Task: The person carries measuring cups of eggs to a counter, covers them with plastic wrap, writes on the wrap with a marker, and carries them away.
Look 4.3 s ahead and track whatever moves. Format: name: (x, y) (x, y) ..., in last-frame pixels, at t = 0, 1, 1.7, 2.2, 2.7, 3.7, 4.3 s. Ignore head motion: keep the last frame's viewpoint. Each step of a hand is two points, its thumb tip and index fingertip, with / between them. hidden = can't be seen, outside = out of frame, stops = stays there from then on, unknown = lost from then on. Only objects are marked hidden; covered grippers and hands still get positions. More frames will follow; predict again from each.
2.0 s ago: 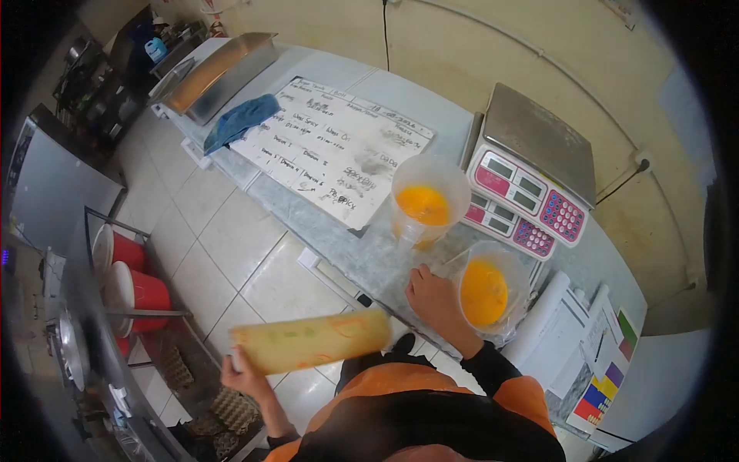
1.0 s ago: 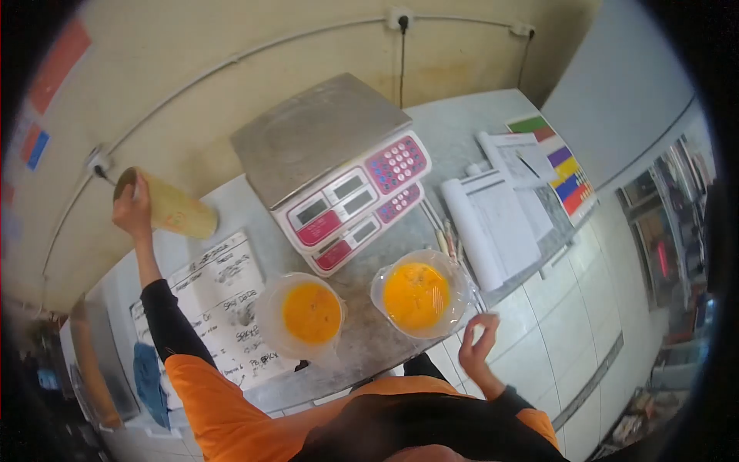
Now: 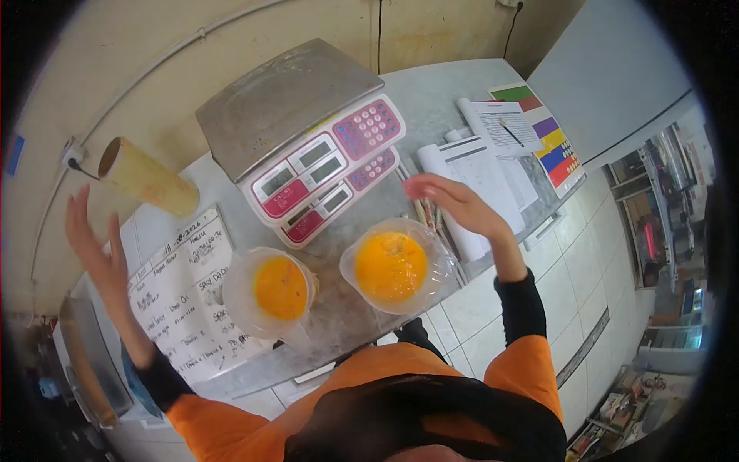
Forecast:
white marker with printed label: hidden hidden hidden hidden (510, 262) (546, 231) (552, 208)
black marker cap: hidden hidden hidden hidden (502, 292) (472, 323) (460, 324)
left hand: (110, 211)/(85, 187) (432, 305)/(422, 296) (386, 329)/(381, 321) (440, 334)/(428, 333) (510, 295)/(505, 292) (478, 320)/(478, 328) (472, 321)/(463, 322)
right hand: (430, 190)/(408, 185) (444, 242)/(442, 237) (429, 233)/(422, 224) (409, 228)/(410, 203) (527, 261)/(526, 236) (542, 219)/(541, 238) (550, 195)/(544, 201)

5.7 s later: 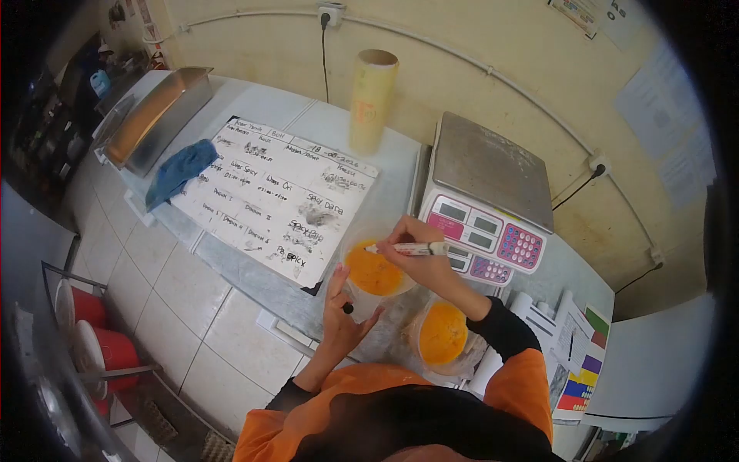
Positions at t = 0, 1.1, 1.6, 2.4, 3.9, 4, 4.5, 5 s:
white marker with printed label: (408, 249) (530, 394) (498, 363) (475, 360) (475, 360) (475, 360) (475, 360) hidden
plain cream marker: (479, 339) (479, 339) (479, 339) (519, 364) (447, 285) (462, 320) (535, 386) (479, 338)
black marker cap: (348, 307) (466, 384) hidden hidden hidden hidden hidden hidden
black marker cap: (464, 358) (464, 358) (464, 358) (494, 387) (366, 339) (391, 339) (490, 402) hidden
left hand: (379, 306)/(354, 296) (459, 391)/(470, 379) (478, 385)/(475, 391) (505, 393)/(502, 389) (371, 352)/(367, 349) (398, 352)/(393, 341) (502, 410)/(497, 412) (480, 351)/(478, 362)
right hand: (384, 242)/(399, 244) (498, 380)/(512, 384) (520, 360)/(510, 364) (534, 358)/(530, 359) (420, 279)/(436, 284) (433, 320)/(448, 325) (522, 391)/(529, 395) (473, 322)/(482, 324)

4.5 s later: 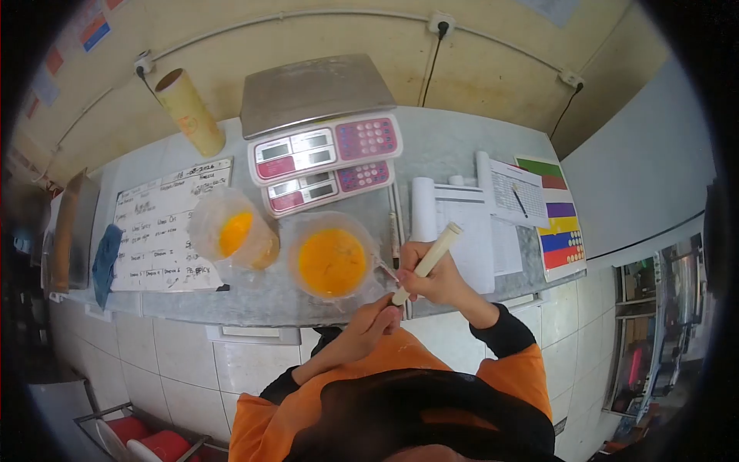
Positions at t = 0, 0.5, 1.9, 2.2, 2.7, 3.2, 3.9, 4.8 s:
plain cream marker: (427, 263) (382, 244) hidden hidden hidden hidden hidden (392, 235)
white marker with printed label: (395, 239) (398, 251) (199, 208) (205, 209) (213, 208) (225, 197) (235, 189) (467, 250)
black marker cap: hidden hidden (234, 332) (214, 326) (218, 313) (216, 314) (215, 309) (282, 288)
left hand: (398, 309)/(402, 313) (393, 256)/(399, 268) (239, 332)/(249, 338) (220, 325)/(228, 331) (223, 311)/(230, 318) (222, 312)/(227, 319) (221, 308)/(226, 315) (296, 280)/(286, 273)
right hand: (397, 277)/(415, 278) (380, 233)/(394, 230) (189, 217)/(198, 208) (199, 213)/(209, 209) (208, 209)/(217, 205) (220, 198)/(230, 193) (226, 191)/(235, 188) (454, 239)/(457, 240)

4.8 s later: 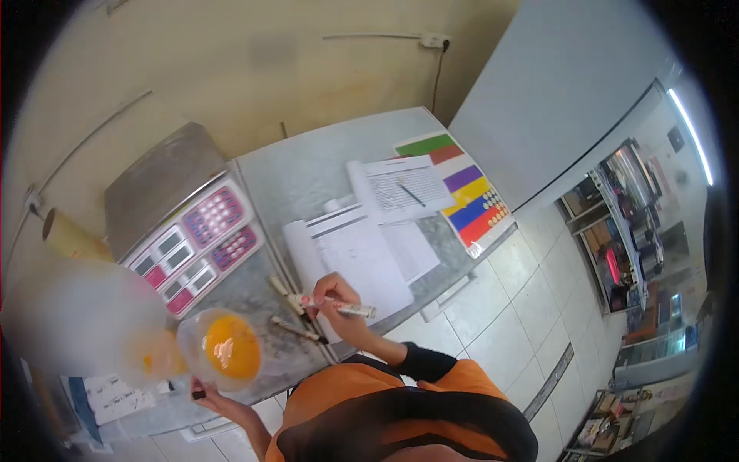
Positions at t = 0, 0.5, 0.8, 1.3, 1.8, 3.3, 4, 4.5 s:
white marker with printed label: (333, 306) (363, 311) (312, 307) (218, 345) (218, 339) (227, 310) (259, 301) (232, 329)
black marker cap: (199, 394) (204, 390) (200, 389) (198, 392) (197, 391) (195, 393) (223, 381) (217, 383)
left hand: (205, 383)/(197, 378) (205, 380)/(200, 368) (204, 383)/(198, 376) (200, 382)/(198, 383) (199, 381)/(198, 382) (198, 383)/(197, 384) (228, 382)/(218, 378) (227, 376)/(211, 379)
right hand: (318, 297)/(321, 297) (351, 305)/(354, 301) (291, 313)/(294, 306) (200, 360)/(205, 350) (199, 346)/(206, 341) (207, 322)/(215, 317) (236, 305)/(244, 300) (212, 335)/(218, 328)

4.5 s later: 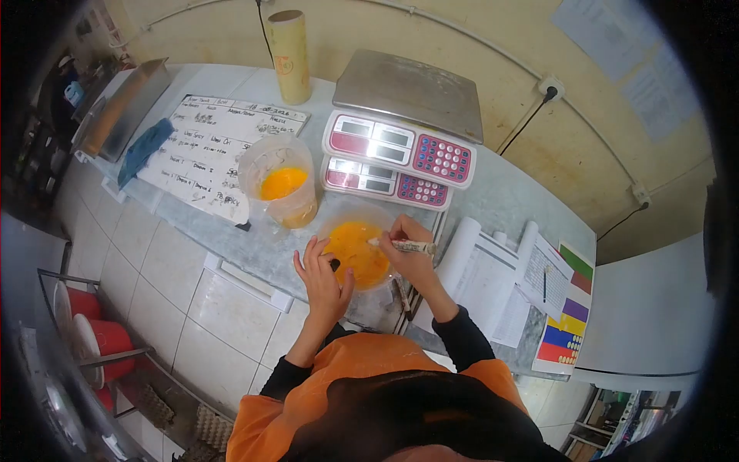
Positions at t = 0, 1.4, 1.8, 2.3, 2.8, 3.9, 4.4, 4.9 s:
tall measuring cup of eggs: (279, 181) (279, 181) (279, 181) (279, 181) (279, 181) (286, 180) (292, 252) (470, 438)
wide measuring cup of eggs: (357, 249) (357, 249) (357, 249) (357, 249) (357, 249) (362, 251) (400, 394) outside
white marker with printed label: (403, 245) (408, 238) (429, 228) (453, 290) (460, 296) (405, 300) (405, 300) hidden
black marker cap: (334, 264) (333, 263) (333, 266) (400, 298) (436, 331) hidden hidden hidden
left hand: (348, 268)/(334, 257) (347, 269)/(334, 256) (344, 273)/(333, 259) (397, 307)/(397, 293) (438, 340)/(439, 328) (258, 218)/(268, 220) (233, 263)/(238, 253) outside
right hand: (384, 233)/(397, 234) (391, 224)/(402, 228) (403, 214)/(413, 221) (443, 281)/(455, 288) (453, 300)/(459, 307) (392, 292)/(375, 301) (421, 439)/(405, 442) outside

